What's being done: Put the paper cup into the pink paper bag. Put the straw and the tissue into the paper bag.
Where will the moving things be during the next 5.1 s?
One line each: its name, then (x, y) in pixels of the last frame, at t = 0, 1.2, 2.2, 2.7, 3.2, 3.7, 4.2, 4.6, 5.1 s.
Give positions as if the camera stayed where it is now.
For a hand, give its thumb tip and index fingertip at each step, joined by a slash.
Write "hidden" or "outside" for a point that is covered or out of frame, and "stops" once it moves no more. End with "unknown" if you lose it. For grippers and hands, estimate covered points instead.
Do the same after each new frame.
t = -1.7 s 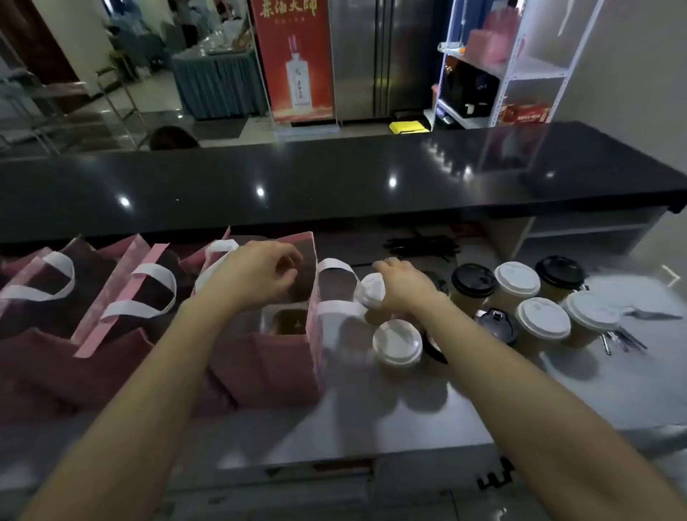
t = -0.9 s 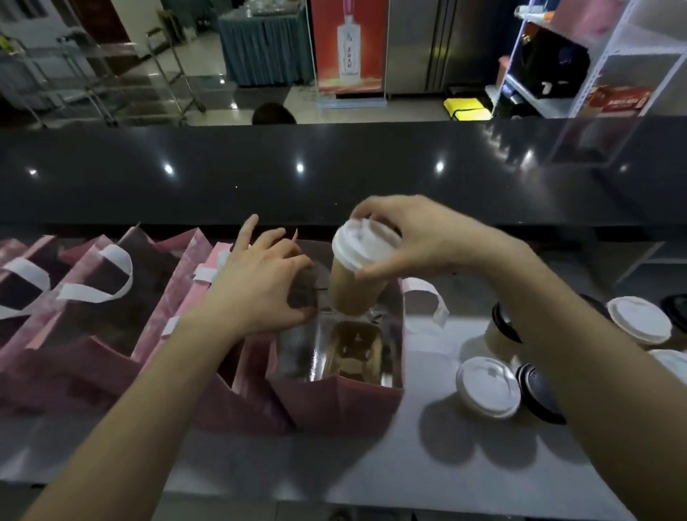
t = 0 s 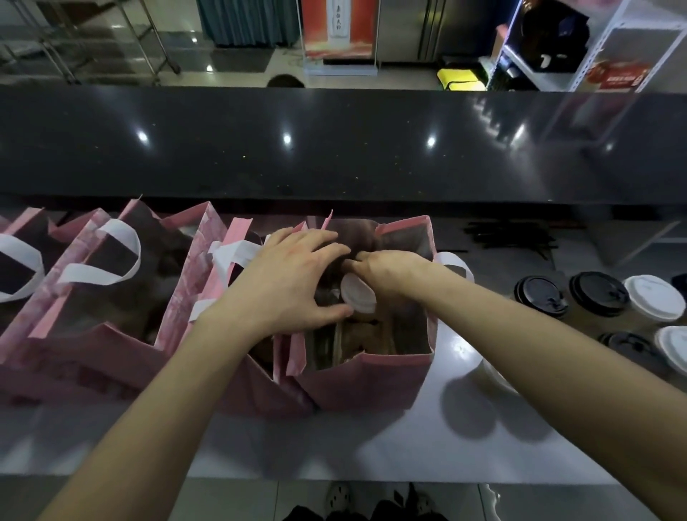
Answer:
paper cup with white lid: (492, 378) (542, 246) (354, 346) (397, 347) (397, 347) (397, 347) hidden hidden hidden
pink bag with white handles: (363, 328) (391, 351) (381, 329) (383, 336) (408, 333) (399, 327) (347, 310) stops
left hand: (359, 306)/(352, 243) (386, 303)/(391, 285) (374, 373)/(340, 260) (375, 358)/(350, 280) (372, 277)/(368, 245) (455, 268)/(450, 244) (607, 278)/(600, 232) outside outside
right hand: (370, 310)/(342, 260) (534, 239)/(530, 186) (359, 359)/(329, 315) (379, 230)/(378, 202) (507, 272)/(497, 268) (525, 294)/(529, 288) (686, 276)/(676, 247) outside outside

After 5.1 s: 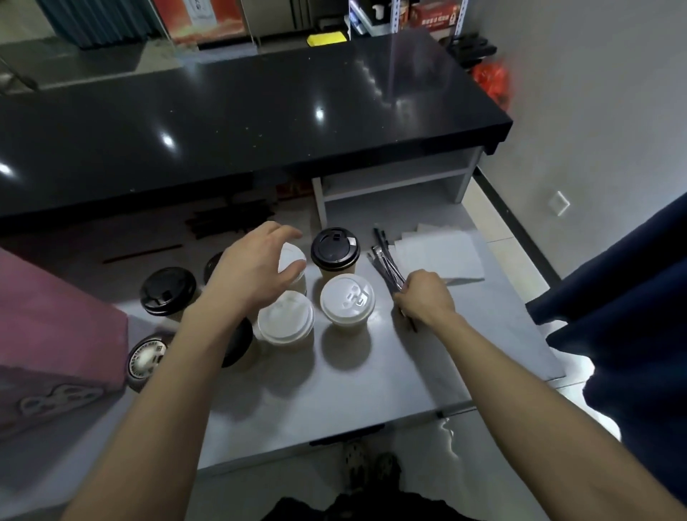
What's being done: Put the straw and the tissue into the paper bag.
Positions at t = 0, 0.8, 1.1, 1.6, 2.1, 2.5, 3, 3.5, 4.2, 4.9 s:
wrapped black straws: (391, 274) (360, 243) (365, 242) (403, 224) (378, 225) (397, 215) (385, 216) (378, 199) (373, 201) (263, 180)
white tissues: (440, 256) (440, 256) (440, 256) (440, 256) (440, 256) (432, 249) (416, 219) (411, 206) (429, 208) (306, 217)
left hand: (303, 259)/(299, 233) (358, 234)/(358, 243) (363, 229)/(363, 237) (398, 218)/(398, 223) (375, 218)/(384, 222) (412, 234)/(412, 219) (400, 223)/(398, 223) (399, 202)/(389, 215) (380, 186)/(381, 196) (270, 181)/(274, 185)
right hand: (404, 301)/(410, 302) (403, 300)/(412, 301) (403, 264)/(412, 269) (409, 240)/(414, 241) (439, 269)/(438, 262) (455, 236)/(455, 238) (453, 233)/(450, 235) (443, 239)/(442, 242) (448, 205)/(445, 206) (306, 205)/(304, 200)

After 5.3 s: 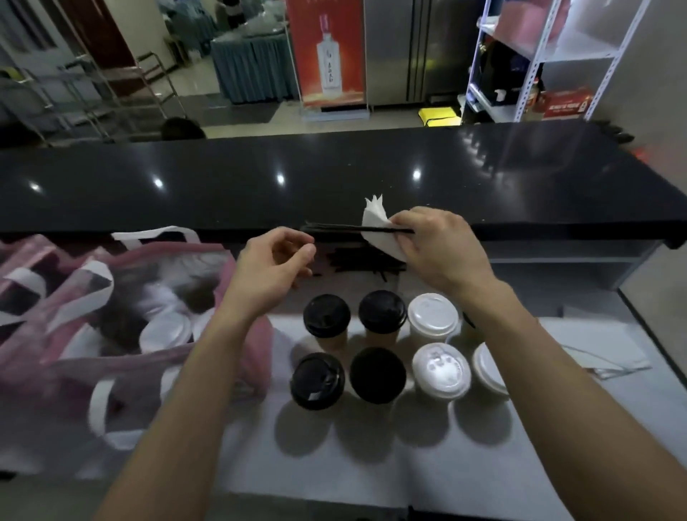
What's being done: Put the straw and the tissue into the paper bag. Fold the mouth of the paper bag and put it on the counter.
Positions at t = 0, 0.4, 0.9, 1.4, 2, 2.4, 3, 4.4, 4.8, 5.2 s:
pink bag with white handles: (161, 333) (161, 333) (240, 341) (239, 340) (256, 328) (259, 329) (263, 317) (260, 330) stops
wrapped black straws: (360, 229) (228, 243) (133, 273) hidden hidden hidden hidden hidden hidden hidden
white tissues: (382, 228) (91, 258) outside hidden hidden hidden hidden hidden hidden hidden
left hand: (310, 247)/(313, 243) (127, 292)/(128, 281) (110, 339)/(108, 290) (102, 329)/(110, 276) (115, 298)/(127, 267) (127, 365)/(136, 303) (128, 333)/(157, 298) (124, 350)/(150, 271) (127, 354)/(155, 274) (140, 330)/(152, 292)
right hand: (400, 229)/(390, 223) (279, 234)/(272, 224) (175, 271)/(165, 272) (179, 285)/(186, 278) (258, 279)/(279, 247) (214, 307)/(250, 304) (237, 330)/(254, 289) (218, 372)/(269, 328) (220, 348)/(244, 307) (229, 323)/(236, 302)

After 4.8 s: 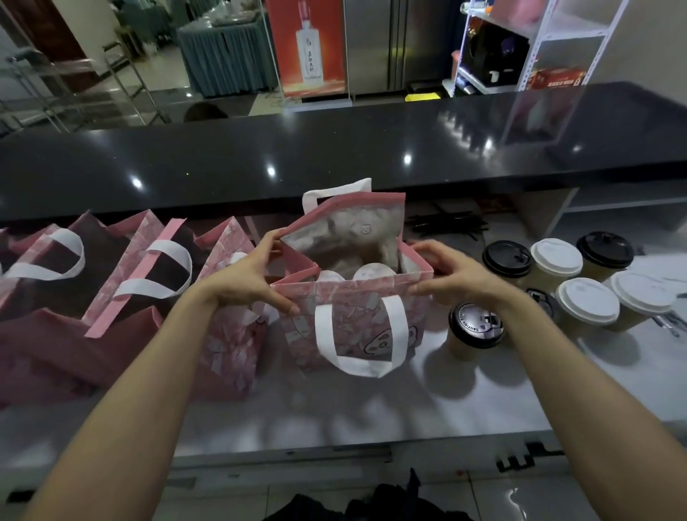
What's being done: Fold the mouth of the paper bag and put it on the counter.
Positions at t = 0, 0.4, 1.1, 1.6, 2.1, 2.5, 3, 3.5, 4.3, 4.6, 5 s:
left hand: (298, 313)/(296, 237) (291, 294)/(293, 256) (292, 264)/(296, 247) (298, 280)/(285, 261) (302, 282)/(296, 260) (301, 271)/(296, 264) (316, 273)/(303, 253) (338, 279)/(336, 258) (334, 267)/(333, 264) (308, 238)/(310, 241) (289, 283)/(296, 265)
right hand: (409, 293)/(403, 258) (394, 274)/(389, 256) (403, 255)/(406, 234) (403, 268)/(406, 257) (393, 264)/(394, 254) (389, 262)/(386, 259) (389, 265)/(387, 252) (356, 281)/(359, 258) (363, 265)/(361, 265) (374, 236)/(383, 248) (390, 271)/(392, 260)

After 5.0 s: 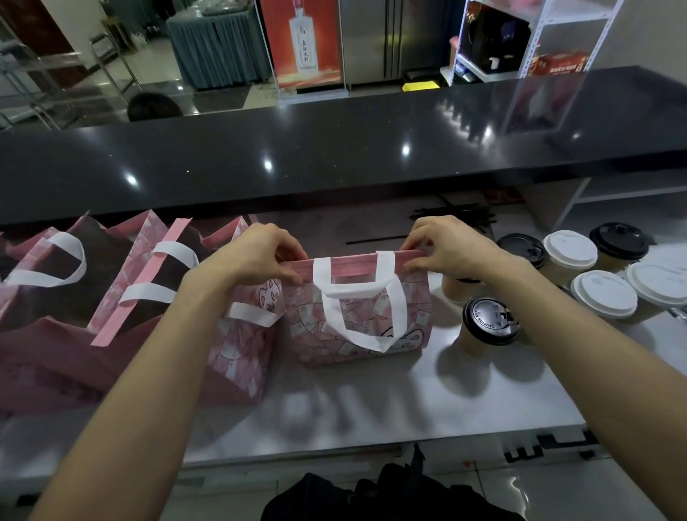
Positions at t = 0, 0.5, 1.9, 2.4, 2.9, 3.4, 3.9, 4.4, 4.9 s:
pink bag with white handles: (357, 307) (359, 303) (357, 310) (349, 304) (443, 207) (647, 84) (663, 79) (670, 74) (676, 72)
left hand: (298, 283)/(305, 264) (285, 267)/(301, 260) (347, 385)/(310, 344) (345, 393)/(308, 310) (415, 319)/(384, 207) (603, 189)/(592, 84) (649, 144)/(617, 77) (665, 133)/(626, 66) (678, 137)/(624, 67)
right hand: (403, 268)/(404, 256) (418, 255)/(409, 254) (375, 386)/(398, 295) (361, 394)/(389, 284) (453, 314)/(513, 179) (657, 164)/outside outside (673, 229)/(663, 205) (670, 237)/(657, 218)

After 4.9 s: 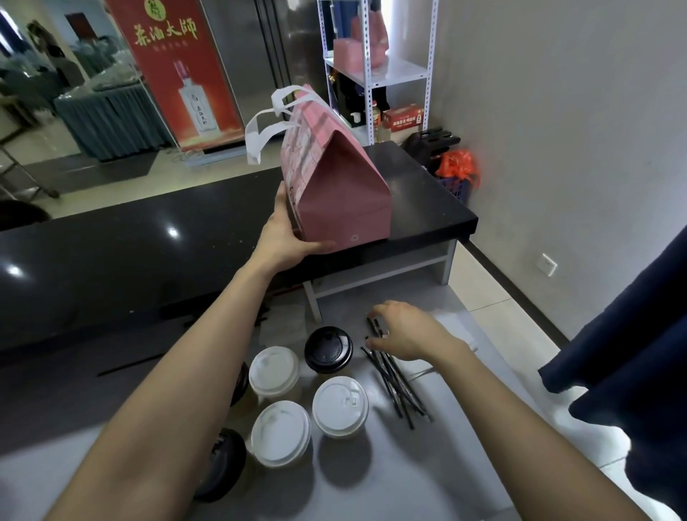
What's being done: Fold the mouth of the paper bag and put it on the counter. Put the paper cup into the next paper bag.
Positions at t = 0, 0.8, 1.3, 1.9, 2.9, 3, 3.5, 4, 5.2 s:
pink bag with white handles: outside outside outside outside (80, 455) (82, 456) (78, 461) (60, 459) (69, 463)
paper cup with black lid: (239, 385) (239, 385) (239, 385) (239, 385) (229, 387) (216, 372) (36, 366) (42, 444) (51, 488)
left hand: (339, 246)/(285, 180) (153, 387)/(150, 351) outside outside outside outside outside outside outside
right hand: (367, 341)/(372, 313) (208, 377)/(213, 336) outside outside (130, 444)/(161, 387) (106, 426)/(140, 372) outside outside outside

